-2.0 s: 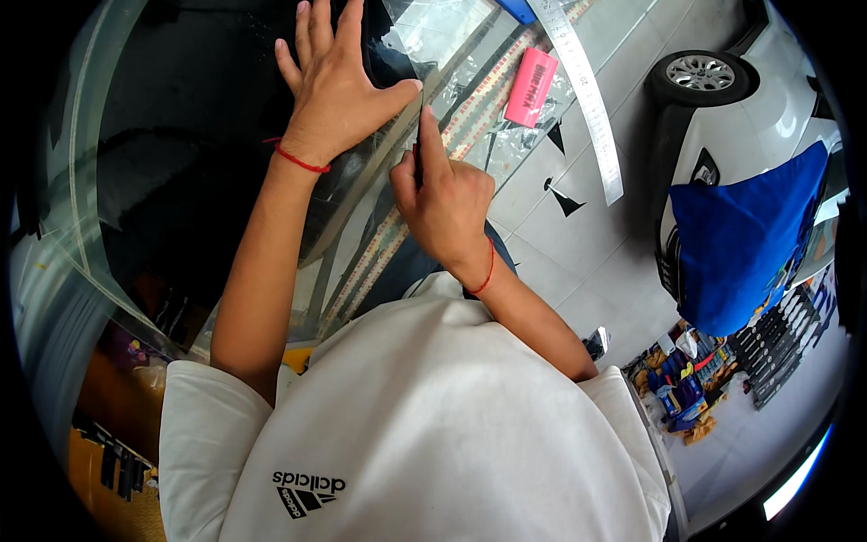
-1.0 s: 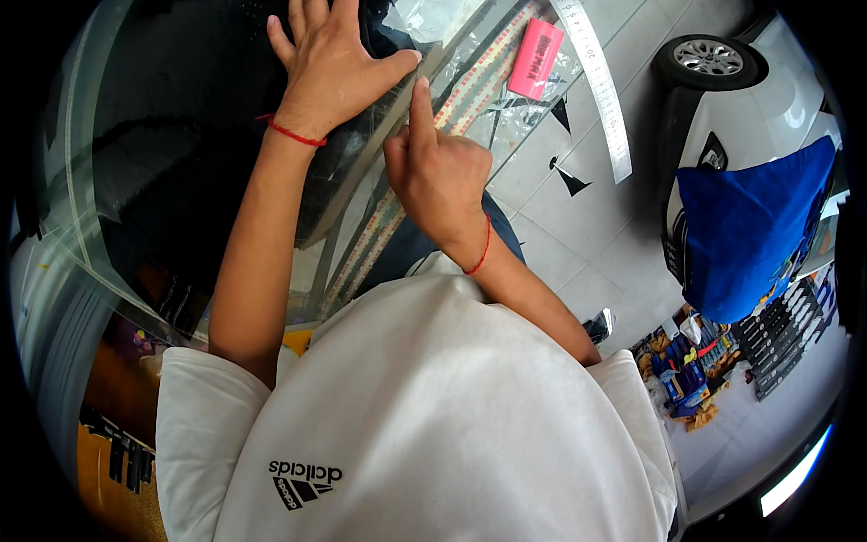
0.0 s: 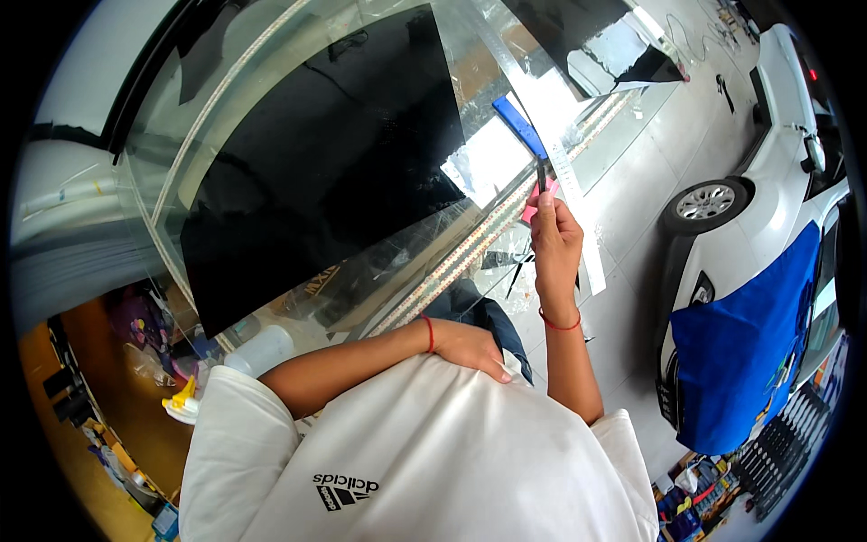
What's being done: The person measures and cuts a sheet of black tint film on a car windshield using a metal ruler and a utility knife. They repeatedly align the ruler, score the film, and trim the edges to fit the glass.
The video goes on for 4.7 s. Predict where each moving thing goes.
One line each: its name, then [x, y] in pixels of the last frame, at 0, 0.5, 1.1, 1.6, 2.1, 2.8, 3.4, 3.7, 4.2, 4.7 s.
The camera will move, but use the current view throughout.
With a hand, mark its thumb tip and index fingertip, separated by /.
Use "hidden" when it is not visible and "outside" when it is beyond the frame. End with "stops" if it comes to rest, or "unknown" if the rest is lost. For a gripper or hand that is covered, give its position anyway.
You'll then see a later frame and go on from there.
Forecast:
black and red utility knife: [542, 184] [545, 209] [498, 33] [460, 5] [455, 7] [457, 10] [455, 14] [470, 12] [563, 13] [571, 98]
left hand: [506, 381]/[497, 378] [527, 372]/[511, 373] [419, 102]/[389, 82] [425, 20]/[375, 5] [425, 17]/[374, 6] [425, 15]/[373, 5] [424, 15]/[372, 4] [428, 14]/[373, 4] [477, 72]/[465, 43] [530, 282]/[531, 265]
right hand: [546, 200]/[528, 204] [550, 218]/[540, 206] [500, 49]/[497, 54] [462, 17]/[457, 12] [457, 19]/[449, 15] [457, 21]/[452, 18] [456, 24]/[447, 18] [471, 22]/[464, 16] [566, 22]/[557, 21] [578, 107]/[571, 106]

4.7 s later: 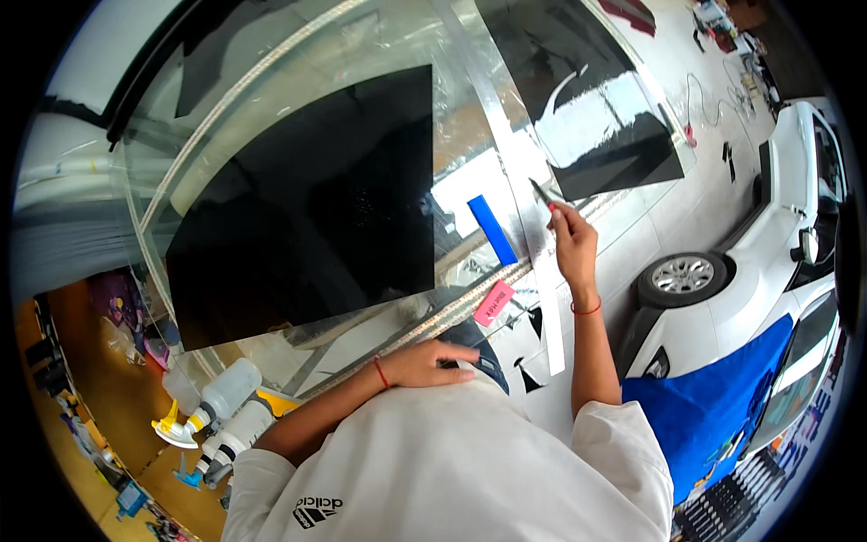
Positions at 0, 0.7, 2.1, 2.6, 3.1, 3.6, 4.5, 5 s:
black and red utility knife: [550, 205] [563, 222] [555, 232] stops
black tint film sheet: [312, 210] [312, 210] [312, 210] [312, 210] [312, 210] [312, 210] [292, 222] [291, 225]
left hand: [467, 375]/[474, 354] [402, 370]/[407, 371] [256, 342]/[251, 334] [405, 308]/[393, 279] [420, 297]/[408, 260] [421, 293]/[408, 255] [388, 256]/[385, 243] [365, 246]/[376, 243]
right hand: [557, 211]/[552, 205] [564, 221]/[565, 205] [480, 231]/[473, 253] [458, 230]/[454, 250] [460, 231]/[455, 250] [457, 229]/[451, 249] [400, 260]/[403, 255] [383, 245]/[389, 249]

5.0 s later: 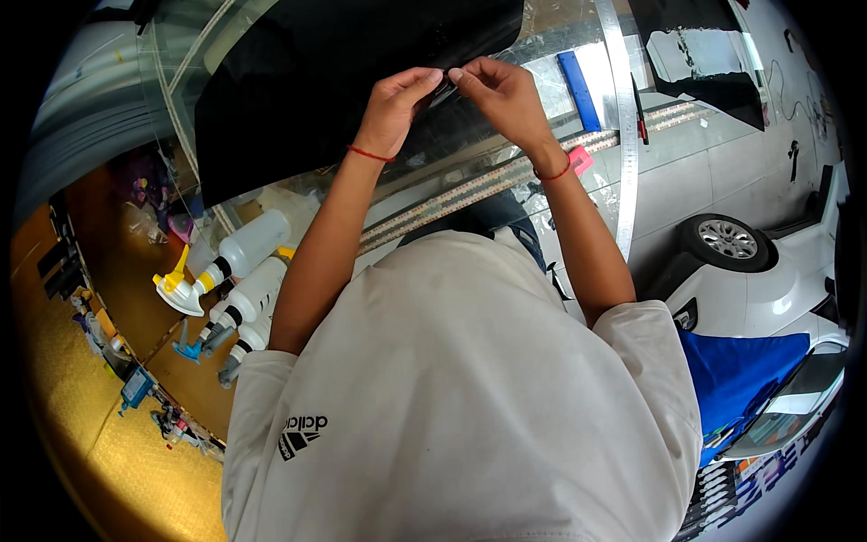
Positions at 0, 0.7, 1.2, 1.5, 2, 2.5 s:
black tint film sheet: [339, 79] [340, 79] [338, 81] [339, 75] [351, 61] [356, 48]
left hand: [434, 74]/[446, 74] [443, 88]/[456, 68] [444, 84]/[456, 67] [451, 85]/[453, 72] [392, 69]/[394, 71] [406, 84]/[408, 89]
right hand: [455, 75]/[461, 84] [449, 86]/[457, 84] [455, 85]/[457, 82] [459, 86]/[464, 87] [496, 125]/[495, 135] [496, 61]/[510, 39]

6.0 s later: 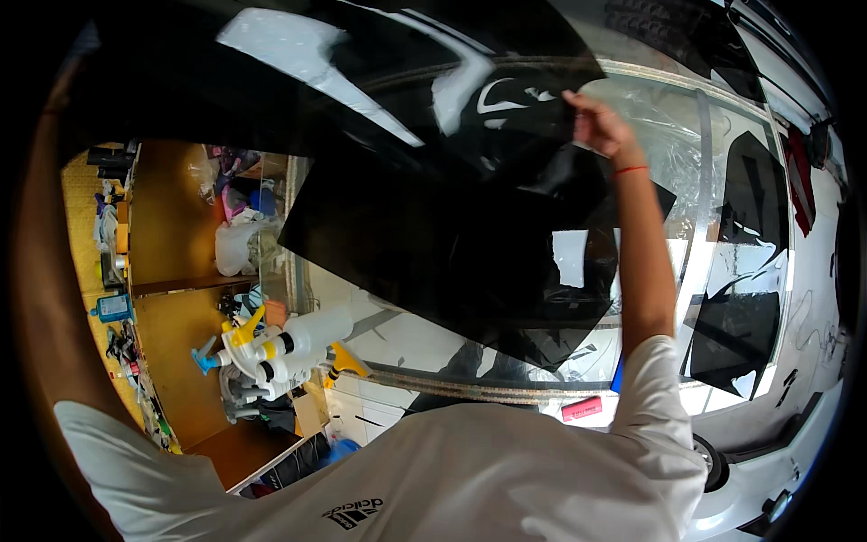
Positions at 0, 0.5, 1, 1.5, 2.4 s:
black tint film sheet: [345, 81] [482, 73] [520, 66] stops
long metal ruler: [704, 230] [704, 230] [704, 230] [704, 230] [652, 378]
right hand: [566, 94]/[572, 101] [654, 64]/[652, 72] [658, 66]/[658, 60] [736, 364]/[739, 350] [583, 451]/[590, 441]

